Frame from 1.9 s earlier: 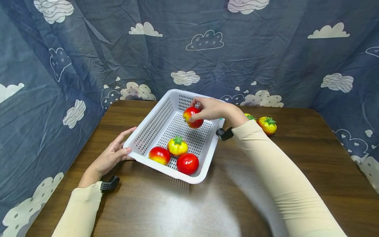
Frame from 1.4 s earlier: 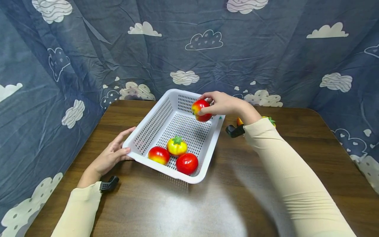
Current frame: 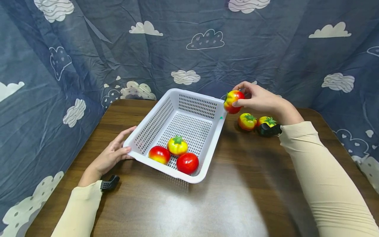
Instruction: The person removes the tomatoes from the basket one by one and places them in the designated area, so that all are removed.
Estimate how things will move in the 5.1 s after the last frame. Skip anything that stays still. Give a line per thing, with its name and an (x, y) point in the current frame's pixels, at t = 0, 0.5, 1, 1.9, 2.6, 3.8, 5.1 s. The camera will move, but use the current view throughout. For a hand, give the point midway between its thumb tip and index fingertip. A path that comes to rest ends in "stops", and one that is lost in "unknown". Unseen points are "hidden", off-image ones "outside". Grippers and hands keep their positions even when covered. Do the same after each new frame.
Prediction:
red and yellow tomato: (234, 101) (251, 100) (265, 102) (281, 109) (291, 117) (290, 127) (287, 126)
right hand: (238, 98) (256, 97) (270, 100) (287, 107) (299, 115) (298, 126) (294, 126)

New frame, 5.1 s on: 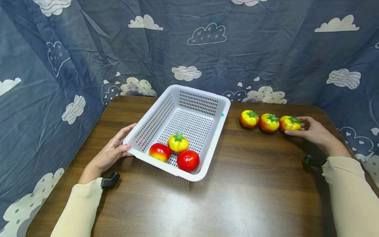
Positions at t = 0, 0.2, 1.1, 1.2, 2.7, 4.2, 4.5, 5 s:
right hand: (297, 124) (297, 125) (298, 125) (298, 125) (262, 95) (181, 127) (178, 132) (180, 139)

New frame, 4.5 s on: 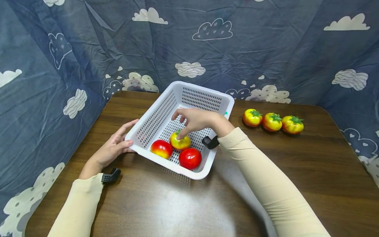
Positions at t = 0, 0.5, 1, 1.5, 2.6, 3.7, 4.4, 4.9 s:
red and yellow tomato: (180, 141) (180, 140) (178, 135) (178, 130) (172, 118) (183, 109) (198, 108) (212, 108)
right hand: (181, 129) (183, 136) (182, 133) (182, 128) (177, 117) (188, 108) (204, 107) (218, 107)

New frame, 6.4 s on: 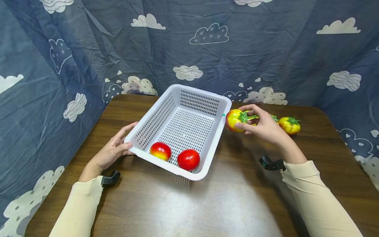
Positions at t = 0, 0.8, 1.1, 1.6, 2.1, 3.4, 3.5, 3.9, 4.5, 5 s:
red and yellow tomato: (236, 120) (247, 132) (251, 136) (252, 137) (252, 139) (250, 140) stops
right hand: (242, 117) (250, 127) (254, 131) (256, 133) (256, 134) (258, 133) (260, 131) (256, 113) (197, 112) (168, 133)

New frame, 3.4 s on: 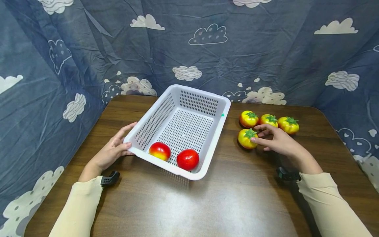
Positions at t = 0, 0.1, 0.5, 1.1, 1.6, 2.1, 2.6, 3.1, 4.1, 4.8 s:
red and yellow tomato: (160, 151) (160, 151) (160, 151) (160, 151) (160, 151) (160, 151) (162, 145) (165, 142) (168, 136) (172, 133)
right hand: (257, 133) (259, 131) (255, 113) (196, 112) (167, 133) (162, 147) (167, 142) (172, 138) (172, 135) (178, 134)

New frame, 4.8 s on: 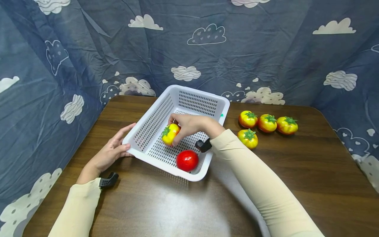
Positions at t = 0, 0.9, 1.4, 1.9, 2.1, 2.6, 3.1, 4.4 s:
red and yellow tomato: (171, 134) (180, 128) (184, 125) (193, 124) (196, 124) (203, 123) (211, 122) (247, 123)
right hand: (178, 135) (186, 129) (190, 126) (199, 124) (202, 124) (210, 123) (217, 122) (252, 123)

